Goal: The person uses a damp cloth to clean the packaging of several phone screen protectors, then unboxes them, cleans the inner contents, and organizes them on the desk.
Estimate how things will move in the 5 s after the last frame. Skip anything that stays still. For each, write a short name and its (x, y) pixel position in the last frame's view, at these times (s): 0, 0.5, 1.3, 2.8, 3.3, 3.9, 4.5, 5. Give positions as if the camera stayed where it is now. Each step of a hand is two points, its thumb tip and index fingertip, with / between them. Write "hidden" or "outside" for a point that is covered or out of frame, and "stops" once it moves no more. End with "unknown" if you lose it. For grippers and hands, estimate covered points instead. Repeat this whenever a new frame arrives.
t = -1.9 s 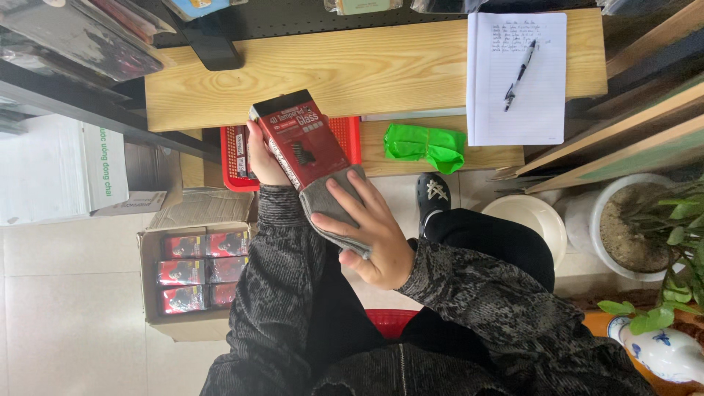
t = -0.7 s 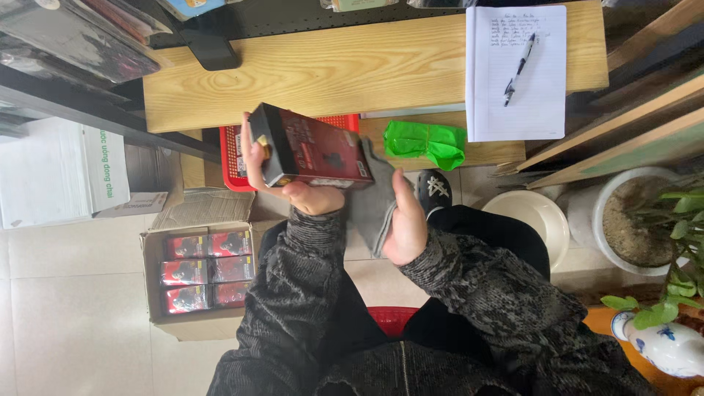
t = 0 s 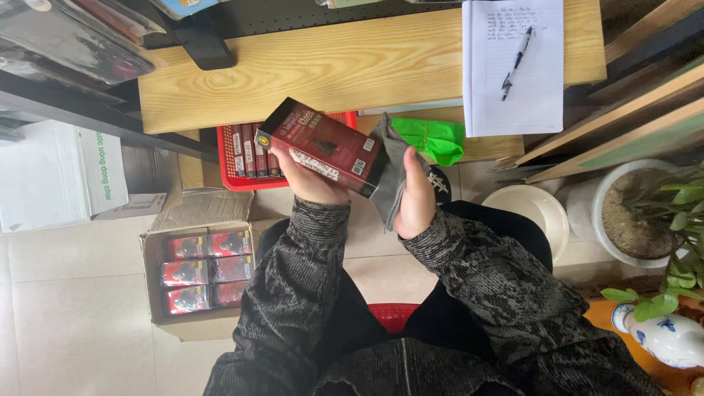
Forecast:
red and black screen protector box: (323, 147) (324, 131) (312, 146) (270, 149) (320, 135) (303, 147) (337, 133) (389, 191)
gray cloth: (389, 174) (342, 175) (374, 149) (366, 206) (340, 188) (371, 170) (342, 181) (411, 127)
left hand: (274, 147)/(303, 116) (275, 138)/(277, 121) (245, 138)/(267, 113) (262, 159)/(246, 134) (285, 144)/(275, 146) (263, 136)/(285, 121) (305, 138)/(347, 113) (390, 168)/(400, 138)
right hand: (406, 144)/(380, 131) (332, 241)/(324, 184) (372, 167)/(378, 122) (396, 198)/(370, 183) (342, 259)/(330, 194) (379, 188)/(378, 139) (346, 241)/(324, 192) (418, 165)/(418, 102)

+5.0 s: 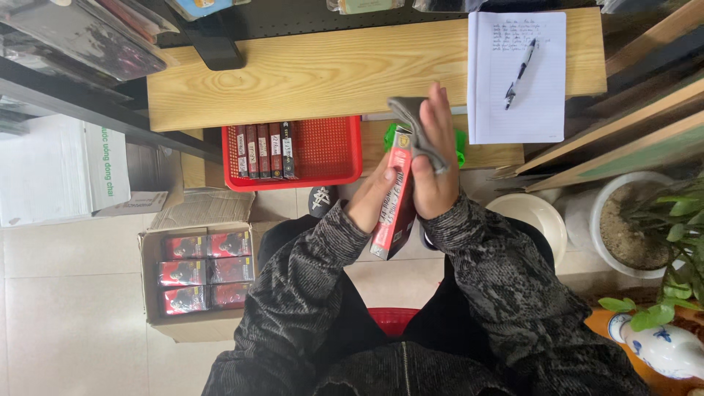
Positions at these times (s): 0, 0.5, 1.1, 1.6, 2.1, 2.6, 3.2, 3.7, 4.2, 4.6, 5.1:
red and black screen protector box: (394, 192) (414, 183) (388, 165) (363, 184) (301, 126) (398, 158) (384, 181) (350, 165) (360, 160) (336, 149) (301, 130)
gray cloth: (418, 130) (436, 106) (450, 121) (369, 142) (342, 193) (435, 142) (409, 167) (434, 137) (439, 163) (380, 196) (394, 169)
left hand: (396, 170)/(405, 141) (407, 178)/(392, 132) (368, 150)/(375, 133) (345, 123)/(371, 120) (246, 117)/(279, 95) (387, 190)/(390, 131) (397, 198)/(401, 143) (296, 138)/(361, 123) (317, 141)/(340, 132) (303, 136)/(327, 129) (260, 109)/(306, 96)
right hand: (424, 167)/(426, 106) (468, 111)/(454, 100) (488, 135)/(466, 93) (365, 209)/(347, 152) (370, 234)/(332, 203) (474, 230)/(430, 151) (453, 227)/(400, 172) (479, 97)/(471, 108) (484, 192)/(425, 125) (408, 241)/(371, 185) (446, 144)/(427, 144)

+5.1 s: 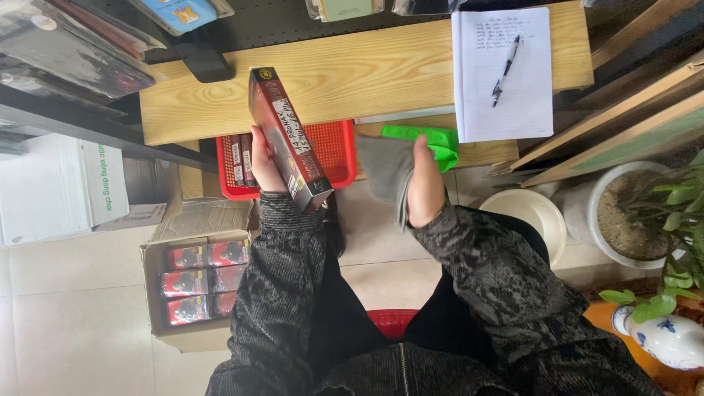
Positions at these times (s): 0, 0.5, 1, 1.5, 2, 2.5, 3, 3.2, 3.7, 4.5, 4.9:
red and black screen protector box: (288, 139) (309, 141) (316, 145) (341, 143) (353, 145) (353, 100) (375, 104) (385, 99) (358, 96) (360, 95) (370, 81)
gray cloth: (385, 172) (410, 88) (408, 87) (417, 79) (419, 58) stops
stack of white sleeves: hidden hidden hidden hidden hidden hidden hidden hidden (351, 101) (354, 97) (372, 87)
left hand: (246, 120)/(292, 104) (261, 132)/(279, 125) (278, 131)/(290, 118) (325, 137)/(319, 120) (345, 141)/(320, 112) (369, 134)/(324, 77) (383, 146)/(348, 82) (387, 142)/(374, 93) (366, 134)/(336, 69) (365, 102)/(330, 73) (379, 111)/(308, 64)
right hand: (434, 145)/(418, 145) (433, 85)/(424, 86) (418, 87)/(428, 67) (393, 105)/(399, 85) (368, 136)/(377, 115) (366, 110)/(374, 96) (409, 86)/(410, 80) (415, 88)/(414, 76) (372, 133)/(372, 115) (361, 126)/(373, 104) (395, 95)/(402, 88)

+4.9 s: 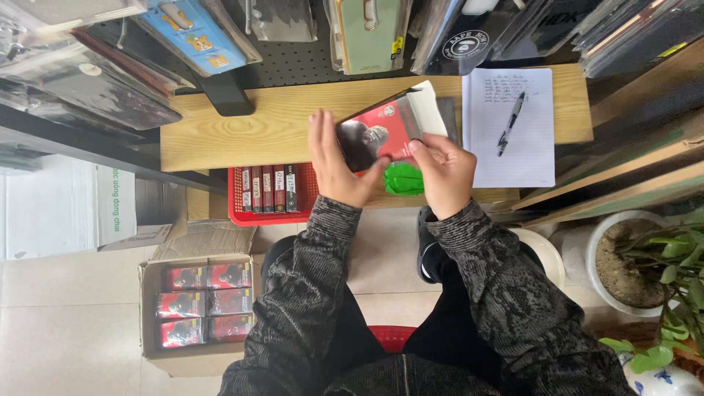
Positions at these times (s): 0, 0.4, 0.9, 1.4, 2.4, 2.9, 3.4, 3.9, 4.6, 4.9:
red and black screen protector box: (383, 132) (369, 129) (348, 131) (302, 126) stops
gray cloth: (448, 117) (448, 117) (448, 117) (448, 117) (448, 117) (448, 117) (448, 117) (448, 117) (448, 117) (425, 121)
stack of white sleeves: (386, 140) (402, 132) (422, 122) (441, 118) (401, 144) (399, 158) (354, 142) stops
left hand: (390, 161)/(327, 117) (356, 148)/(324, 124) (335, 140)/(309, 125) (284, 159)/(287, 159) (305, 160)/(298, 173) (413, 204)/(376, 141) (374, 171)/(329, 126) (376, 168)/(327, 127) (376, 164)/(324, 124) (375, 168)/(321, 121)
right hand: (407, 148)/(413, 142) (436, 125)/(418, 130) (431, 122)/(426, 124) (482, 112)/(484, 119) (428, 129)/(438, 137) (396, 153)/(410, 156) (422, 176)/(442, 171) (441, 163)/(460, 162) (431, 156)/(449, 146) (390, 155)/(396, 132)

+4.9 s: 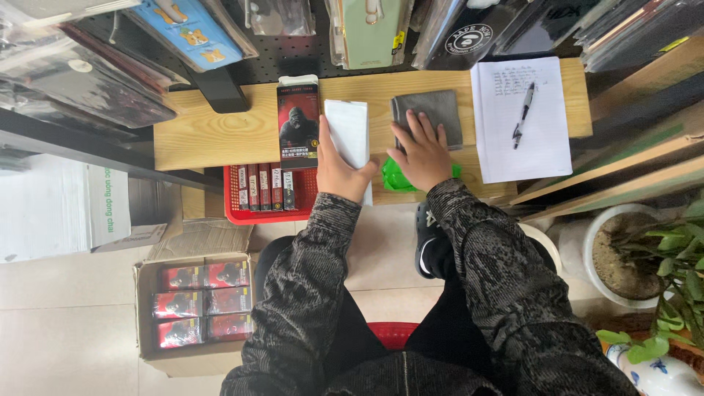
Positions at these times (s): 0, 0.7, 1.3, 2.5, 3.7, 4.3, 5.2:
stack of white sleeves: (349, 137) (361, 119) (358, 110) (357, 120) (358, 119) (355, 123) (358, 112)
white paper sleeve: hidden hidden hidden (361, 117) (361, 116) (361, 117) (359, 176)
left hand: (375, 166)/(321, 119) (386, 147)/(328, 110) (367, 141)/(334, 103) (369, 142)/(342, 122) (365, 142)/(341, 119) (366, 139)/(342, 120) (330, 174)/(387, 164)
right hand: (390, 153)/(395, 129) (372, 141)/(374, 134) (368, 129)/(379, 113) (373, 138)/(375, 137) (377, 140)/(385, 126) (362, 138)/(365, 130) (371, 211)/(373, 225)

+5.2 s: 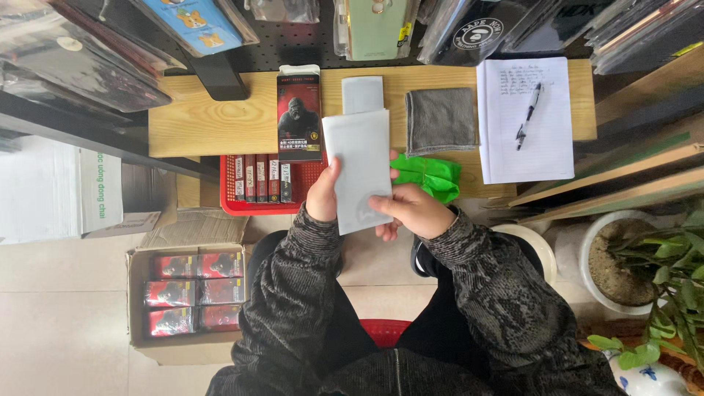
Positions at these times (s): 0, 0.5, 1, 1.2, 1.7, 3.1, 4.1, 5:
white paper sleeve: (360, 171) (361, 181) (372, 183) (372, 179) (363, 180) (418, 236) (425, 245) (411, 237)
black glass screen protector: hidden hidden hidden (367, 123) (357, 114) (448, 148) (475, 144) (450, 161)
left hand: (330, 167)/(389, 160) (321, 169)/(397, 167) (323, 161)/(406, 169) (325, 153)/(405, 160) (317, 159)/(397, 170) (411, 213)/(467, 229) (417, 248)/(469, 235) (393, 202)/(459, 202)
right hand: (371, 206)/(372, 221) (367, 224)/(373, 235) (371, 220)/(373, 226) (370, 213)/(373, 214) (393, 203)/(385, 195) (494, 155)/(443, 119) (533, 128)/(491, 87) (509, 120)/(463, 95)

